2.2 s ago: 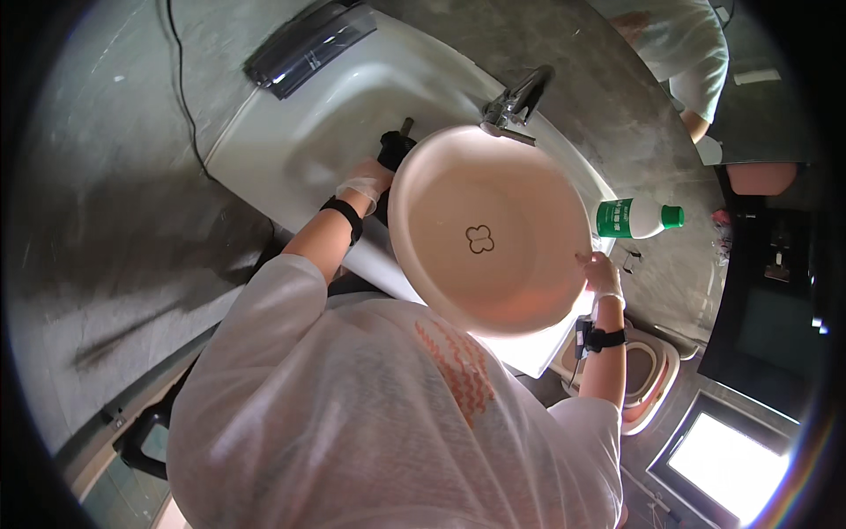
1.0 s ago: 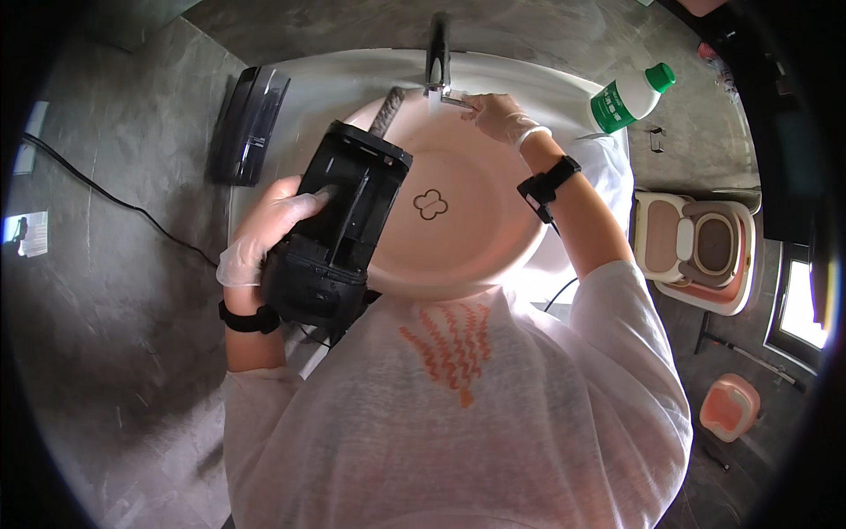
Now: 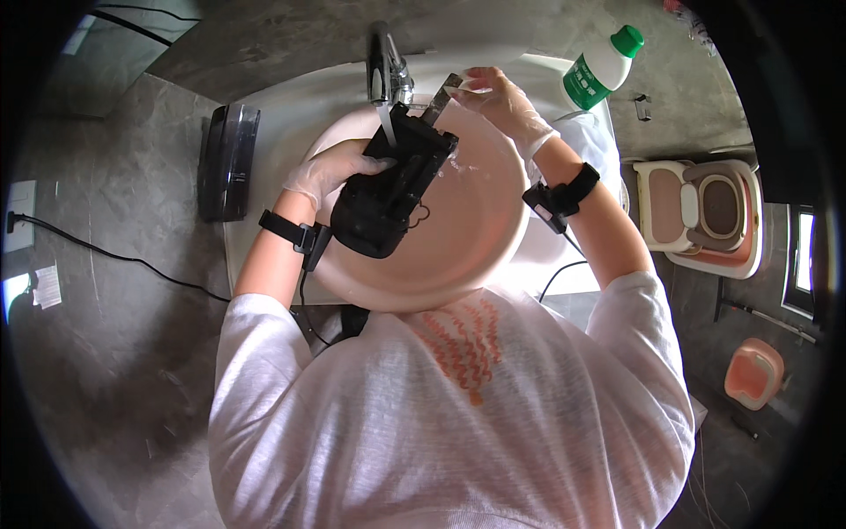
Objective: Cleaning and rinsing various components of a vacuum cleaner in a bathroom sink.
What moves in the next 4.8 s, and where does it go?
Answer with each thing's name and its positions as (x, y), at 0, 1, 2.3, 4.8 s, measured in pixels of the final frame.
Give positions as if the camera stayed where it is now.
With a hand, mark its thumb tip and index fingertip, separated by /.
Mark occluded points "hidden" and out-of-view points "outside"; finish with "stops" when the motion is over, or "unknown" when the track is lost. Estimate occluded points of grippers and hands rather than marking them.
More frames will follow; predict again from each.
black vacuum filter assembly: (394, 179) (418, 172) (409, 203) (412, 152)
left hand: (392, 162)/(404, 142) (397, 182)/(395, 152) (378, 173)/(378, 178) (109, 308)/(115, 211)
right hand: (455, 93)/(471, 76) (416, 116)/(419, 104) (476, 174)/(456, 154) unknown

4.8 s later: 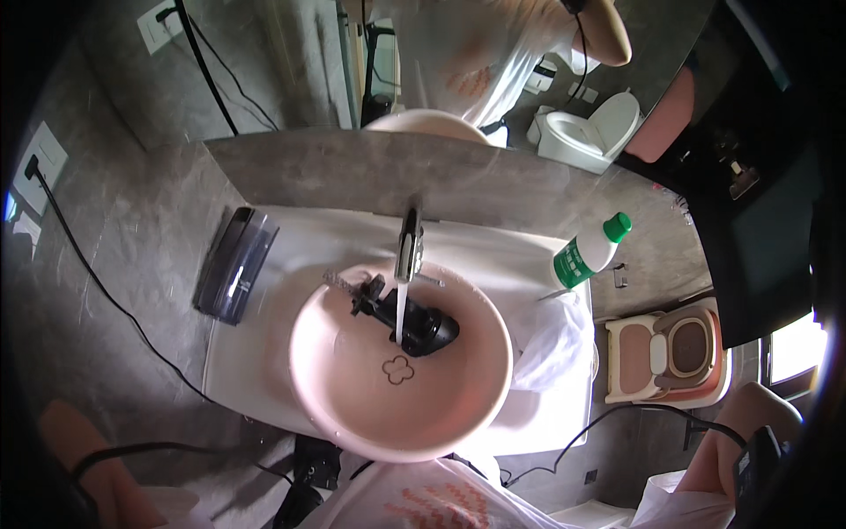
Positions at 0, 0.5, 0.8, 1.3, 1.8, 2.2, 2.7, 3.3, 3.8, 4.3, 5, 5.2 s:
black vacuum filter assembly: (403, 315) (403, 315) (403, 315) (403, 315) (403, 315) (403, 315) (409, 323) (392, 337) (392, 369) (434, 339) (436, 331) (425, 366)
chrome faucet lever: (430, 279) (430, 279) (430, 279) (430, 279) hidden hidden hidden (432, 274) (447, 264) stops

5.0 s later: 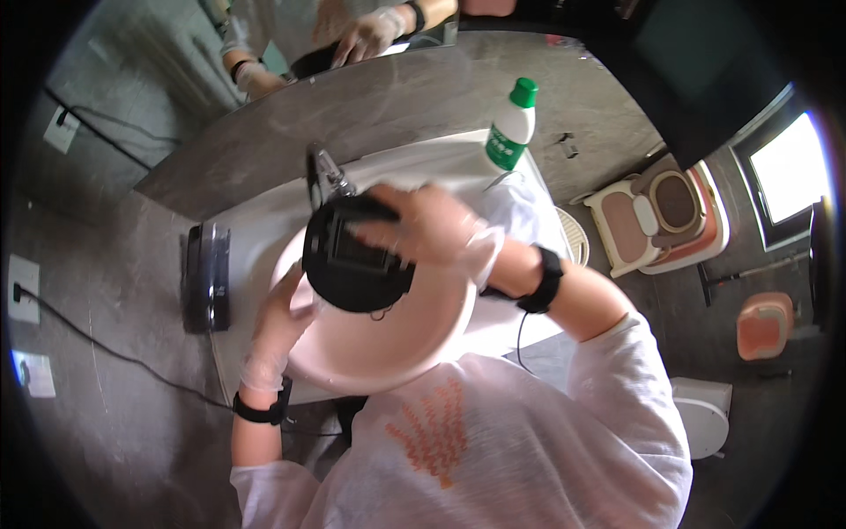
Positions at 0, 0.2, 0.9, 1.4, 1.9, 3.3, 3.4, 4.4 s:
black vacuum filter assembly: (357, 254) (378, 292) (397, 275) (304, 301) (203, 352) (268, 345) stops
translucent gray vacuum tank: (206, 276) (206, 276) (206, 276) (206, 276) (206, 276) (210, 276) (211, 275) (218, 289)
left hand: (315, 303)/(303, 261) (324, 317)/(313, 281) (330, 330)/(318, 291) (327, 323)/(299, 267) (198, 367)/(190, 337) (197, 309)/(208, 317) (196, 305)/(210, 315) (191, 332)/(204, 319)
right hand: (368, 230)/(374, 203) (381, 276)/(386, 246) (413, 255)/(416, 229) (328, 279)/(306, 234) (233, 377)/(195, 327) (448, 261)/(441, 234) (449, 261)/(441, 234) (388, 241)/(381, 232)

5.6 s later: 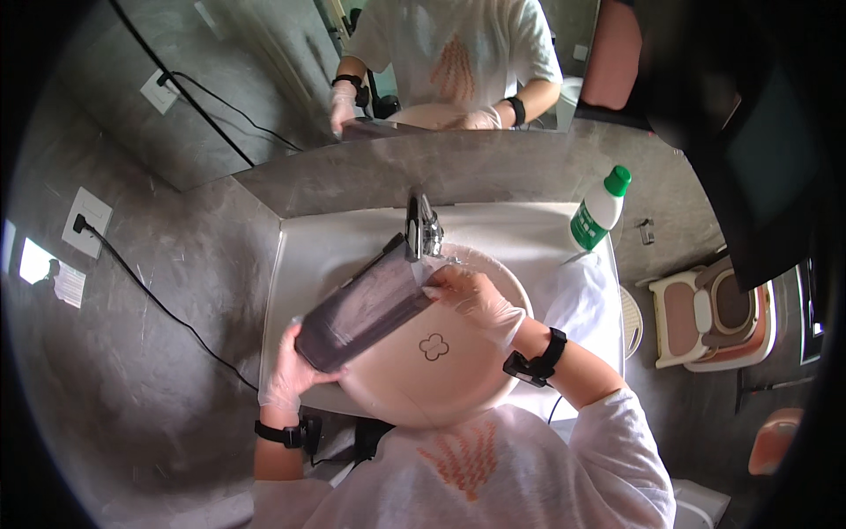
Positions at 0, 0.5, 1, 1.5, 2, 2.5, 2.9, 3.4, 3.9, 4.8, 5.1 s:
translucent gray vacuum tank: (368, 307) (422, 312) (450, 310) (420, 287) (434, 289) (447, 285) (433, 294) (421, 300) (437, 304) (429, 311) (440, 304)
left hand: (297, 320)/(328, 321) (384, 268)/(394, 266) (426, 270)/(427, 261) (398, 275)/(399, 267) (415, 282)/(402, 261) (420, 283)/(407, 257) (410, 271)/(409, 256) (407, 290)/(421, 266) (419, 287)/(418, 282) (415, 288)/(403, 296) (418, 280)/(406, 291)
right hand: (428, 293)/(423, 278) (427, 302)/(424, 294) (454, 315)/(455, 303) (438, 286)/(433, 280) (420, 294)/(412, 288) (478, 328)/(467, 318) (483, 318)/(476, 314) (442, 272)/(440, 256) (434, 267)/(437, 261) (426, 283)/(438, 266) (435, 272)/(442, 254)

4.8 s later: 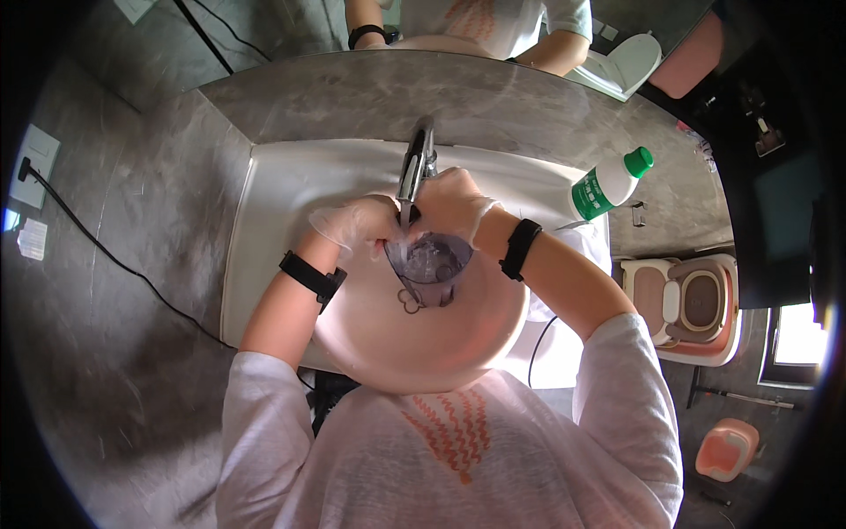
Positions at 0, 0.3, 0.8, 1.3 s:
translucent gray vacuum tank: (428, 262) (439, 256) (417, 244) (425, 234)
left hand: (409, 233)/(392, 240) (412, 223)/(396, 234) (377, 236)/(373, 241) (406, 260)/(410, 251)
right hand: (419, 227)/(433, 210) (431, 217)/(439, 198) (436, 217)/(439, 207) (415, 263)/(418, 261)

